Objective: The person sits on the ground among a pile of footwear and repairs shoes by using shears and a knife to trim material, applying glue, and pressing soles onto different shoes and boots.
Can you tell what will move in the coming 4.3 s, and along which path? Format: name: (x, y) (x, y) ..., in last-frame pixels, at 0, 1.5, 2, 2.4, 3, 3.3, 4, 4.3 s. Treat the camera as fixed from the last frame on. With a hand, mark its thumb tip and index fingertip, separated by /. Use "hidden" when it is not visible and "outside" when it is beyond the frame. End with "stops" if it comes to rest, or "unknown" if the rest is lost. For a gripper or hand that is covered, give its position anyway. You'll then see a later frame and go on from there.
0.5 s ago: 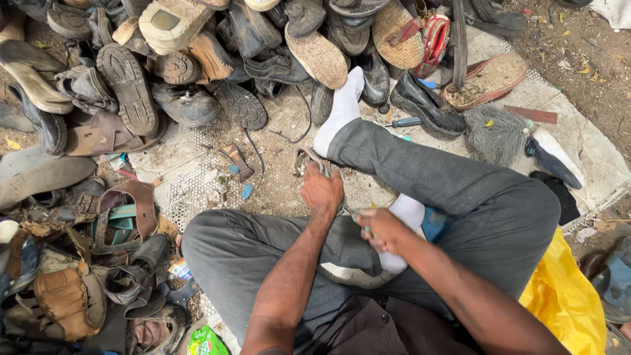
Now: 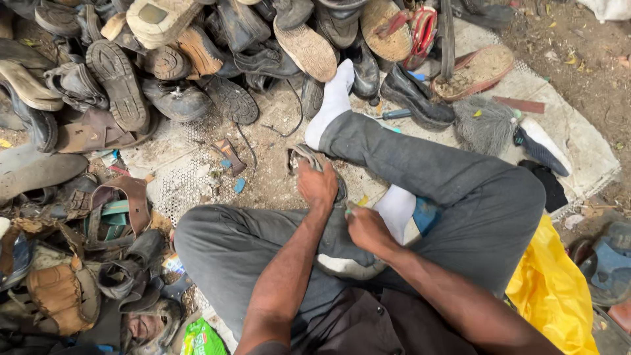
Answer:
knife with teal handle: (349, 209) (361, 201) (352, 187) (339, 174) (319, 154) (325, 163) (342, 191) (359, 159)
worn grey sandal upper: (315, 168) (315, 182) (304, 169) (303, 169) (303, 167) (305, 171) (286, 179) (289, 180)
brown shoe sole: (338, 189) (336, 185) (336, 185) (315, 162) (316, 162) (325, 165) (336, 165) (336, 165)
left hand: (327, 164)/(311, 163) (321, 176)/(318, 188) (308, 167)/(304, 175) (308, 171)/(300, 174) (313, 170)/(302, 171) (314, 175)/(303, 179) (299, 177)/(287, 178) (301, 176)/(286, 173)
right hand: (349, 222)/(348, 220) (364, 220)/(367, 202) (361, 196)/(353, 179) (324, 165)/(315, 159) (335, 163)/(315, 152) (350, 170)/(333, 160) (359, 200)/(353, 186) (353, 176)/(365, 180)

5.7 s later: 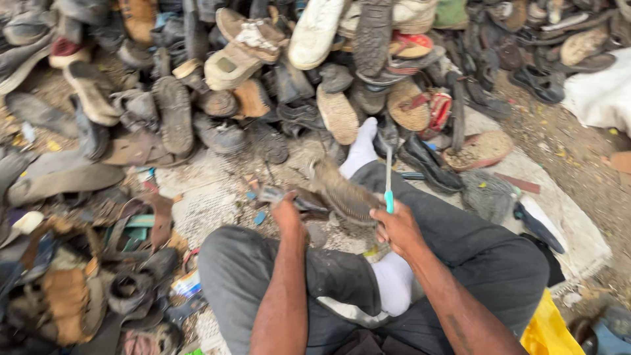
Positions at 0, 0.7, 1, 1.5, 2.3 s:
knife with teal handle: (388, 182) (546, 140) (487, 171) (365, 228) (363, 220)
worn grey sandal upper: (291, 199) (280, 207) (280, 190) hidden hidden
brown shoe sole: (345, 194) (477, 140) hidden hidden hidden
left hand: (294, 192)/(288, 192) (281, 202)/(276, 203) (277, 187)/(269, 184) (232, 150)/(232, 153) (295, 142)/(257, 138)
right hand: (372, 211)/(371, 198) (536, 144)/(528, 143) (471, 174)/(467, 173) (363, 242)/(374, 245) (365, 228)/(371, 231)

